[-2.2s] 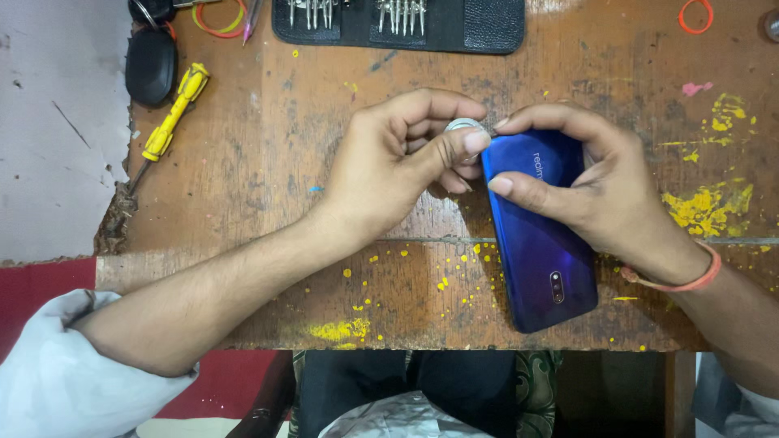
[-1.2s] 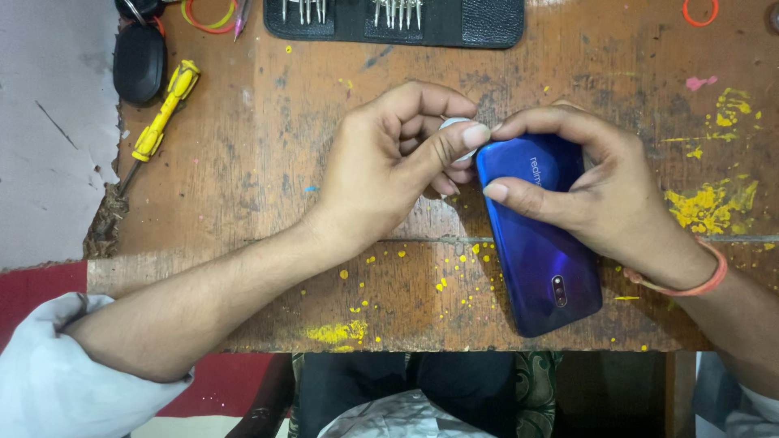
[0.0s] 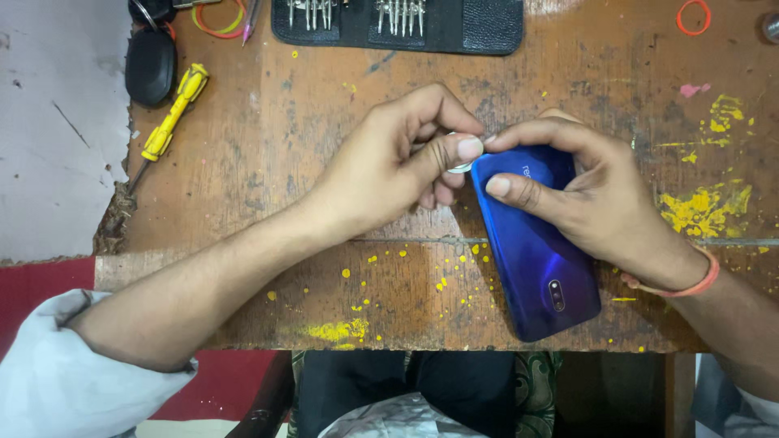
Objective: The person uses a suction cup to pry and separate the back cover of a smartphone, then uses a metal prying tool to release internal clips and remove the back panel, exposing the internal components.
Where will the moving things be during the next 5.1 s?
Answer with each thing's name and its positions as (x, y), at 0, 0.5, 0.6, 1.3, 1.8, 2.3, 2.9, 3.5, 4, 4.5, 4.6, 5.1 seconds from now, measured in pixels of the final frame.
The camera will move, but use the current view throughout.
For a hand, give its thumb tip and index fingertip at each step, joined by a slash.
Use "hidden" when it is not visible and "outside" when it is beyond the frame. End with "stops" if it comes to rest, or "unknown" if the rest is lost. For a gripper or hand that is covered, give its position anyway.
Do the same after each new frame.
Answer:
blue smartphone: (538, 241) (533, 235) (534, 234) (536, 233) (535, 233) (534, 230) (539, 233) (535, 226) stops
left hand: (472, 144)/(472, 139) (478, 146)/(471, 141) (476, 146)/(467, 141) (477, 149)/(468, 151) (476, 157)/(469, 152) (472, 160)/(465, 143) (471, 168)/(467, 156) (470, 155)/(477, 143) (470, 154)/(470, 125) (470, 156)/(471, 144) (471, 154)/(472, 136) (478, 144)/(469, 136)
right hand: (497, 190)/(492, 152) (498, 173)/(497, 140) (501, 167)/(500, 134) (504, 166)/(501, 132) (507, 162)/(503, 131) (507, 157)/(504, 128) (513, 154)/(499, 129) (515, 144)/(506, 123) (517, 141)/(510, 116) (507, 153)/(505, 124) (506, 151)/(508, 124) (510, 152)/(518, 114)

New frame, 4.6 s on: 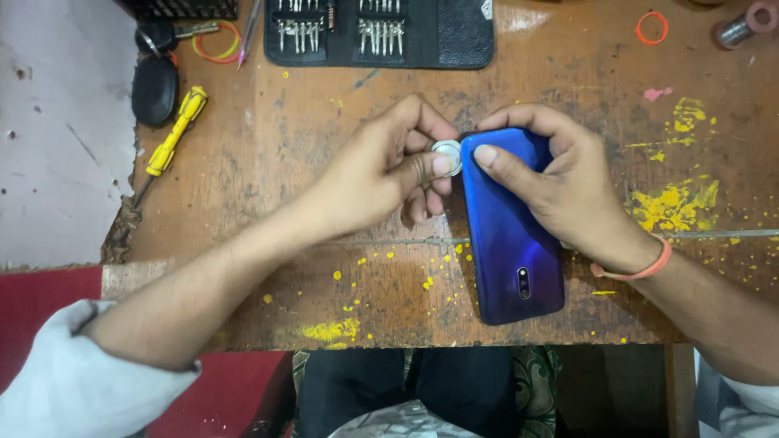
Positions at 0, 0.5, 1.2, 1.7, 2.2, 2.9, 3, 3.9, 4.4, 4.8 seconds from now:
small round silver prying disc: (446, 158) (448, 149) (444, 141) (445, 139) (449, 147) (440, 137) (432, 131) (442, 140) (449, 145) (449, 156)
left hand: (447, 159)/(448, 143) (453, 150)/(445, 143) (446, 146)/(443, 134) (447, 138)/(447, 131) (447, 147)/(446, 141) (440, 133)/(443, 127) (436, 128)/(437, 123) (445, 148)/(445, 130) (452, 141)/(473, 125) (456, 151)/(474, 134)
right hand: (482, 155)/(482, 131) (484, 156)/(490, 121) (488, 144)/(491, 119) (484, 150)/(482, 125) (484, 152)/(482, 125) (484, 155)/(484, 123) (484, 155)/(486, 125) (480, 172)/(478, 135) (474, 197)/(478, 112) (475, 204)/(498, 140)

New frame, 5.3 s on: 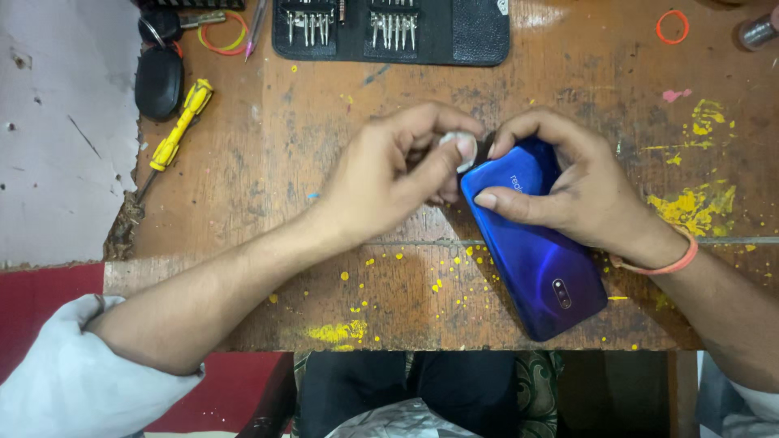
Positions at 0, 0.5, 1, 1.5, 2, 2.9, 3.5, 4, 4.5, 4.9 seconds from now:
blue smartphone: (536, 238) (539, 236) (542, 237) (539, 241) (538, 244) (550, 249) (553, 253) (549, 253) (545, 258) (540, 252)
small round silver prying disc: (458, 151) (451, 159) (452, 154) (454, 149) (452, 146) (460, 154) (464, 170) (474, 168) (468, 175) (474, 187)
left hand: (468, 147)/(483, 130) (457, 165)/(483, 157) (454, 177)/(481, 161) (459, 169)/(470, 158) (460, 164)/(465, 158) (475, 178)/(472, 171) (468, 177)/(480, 174) (474, 177)/(478, 150) (463, 175)/(487, 156) (472, 194)/(469, 172)
right hand: (491, 202)/(500, 155) (499, 198)/(510, 152) (501, 201)/(509, 154) (498, 196)/(495, 160) (495, 195)/(493, 158) (502, 172)/(517, 161) (505, 161)/(527, 165) (511, 144)/(514, 162) (491, 164)/(505, 170) (513, 135)/(514, 152)

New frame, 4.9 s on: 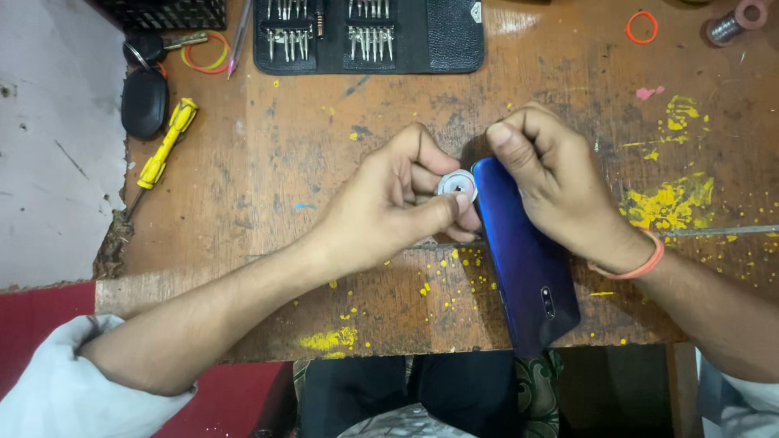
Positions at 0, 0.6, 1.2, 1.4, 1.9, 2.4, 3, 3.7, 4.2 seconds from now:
small round silver prying disc: (456, 190) (454, 193) (448, 156) (450, 149) (452, 155) stops
left hand: (454, 196)/(451, 176) (450, 198)/(448, 182) (442, 159)/(444, 138) (439, 162)/(443, 137) (451, 168)/(453, 142) stops
right hand: (493, 137)/(496, 153) (471, 170)/(479, 161) (484, 137)/(493, 144) (487, 140)/(486, 140) (476, 151)/(489, 140) (487, 138)/(493, 132) (495, 129)/(498, 135) (491, 127)/(496, 132) (498, 127)/(493, 135)

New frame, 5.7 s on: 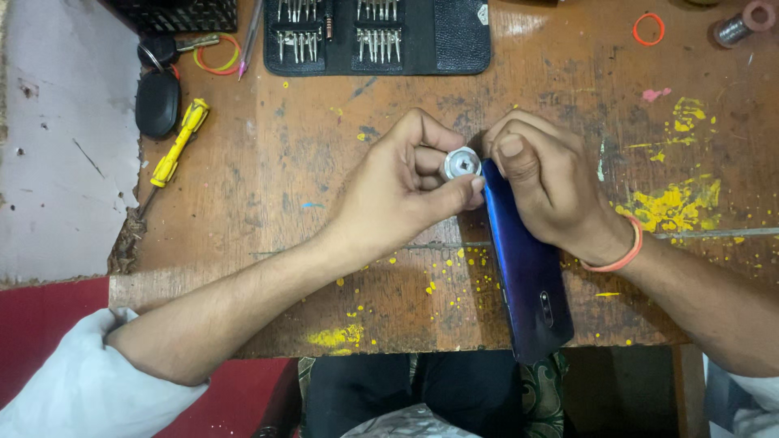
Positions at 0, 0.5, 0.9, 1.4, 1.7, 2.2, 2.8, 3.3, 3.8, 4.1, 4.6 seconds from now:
blue smartphone: (528, 255) (522, 247) (527, 172) (549, 191) (546, 191) (537, 197) (521, 223) (521, 226) (528, 231) (529, 243) (535, 239)
small round silver prying disc: (463, 165) (475, 199) (469, 194) (468, 171) (462, 175) (444, 174) (446, 163) (446, 164) (444, 157) (451, 165) (451, 165)
left hand: (467, 183)/(459, 152) (497, 233)/(485, 212) (498, 220)/(496, 187) (479, 206)/(505, 180) (479, 205)/(500, 181) (464, 184)/(482, 168) (461, 171)/(475, 151) (462, 174)/(476, 156) (464, 174)/(467, 154) (473, 187)/(476, 172) (475, 191)/(475, 173)
right hand: (499, 140)/(500, 160) (539, 153)/(518, 143) (529, 178)/(552, 96) (513, 236)/(547, 136) (507, 233)/(541, 135) (501, 219)/(506, 140) (494, 174)/(496, 127) (493, 168)/(486, 129) (489, 158)/(471, 132) (494, 165)/(490, 148) (498, 161)/(502, 145)

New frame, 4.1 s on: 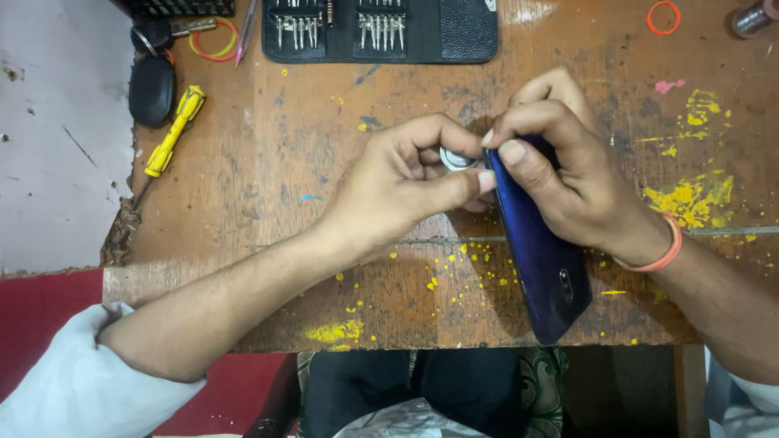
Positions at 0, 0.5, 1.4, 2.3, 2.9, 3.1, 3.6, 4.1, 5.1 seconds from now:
small round silver prying disc: (458, 155) (459, 155) (478, 163) (487, 182) (481, 178) (482, 183) (485, 202) (489, 217) (489, 194)
left hand: (481, 179)/(484, 163) (483, 182)/(484, 163) (474, 167)/(478, 146) (487, 192)/(483, 177) (481, 184)/(481, 166) (483, 191)/(482, 172) (488, 208)/(487, 194) (493, 219)/(483, 207) (488, 203)/(491, 185)
right hand: (504, 155)/(500, 138) (509, 151)/(512, 134) (515, 115)/(514, 134) (512, 115)/(515, 133) (509, 114)/(515, 134) (509, 117)/(511, 135) (506, 115)/(516, 132) (512, 106)/(524, 131) (528, 94)/(535, 124)

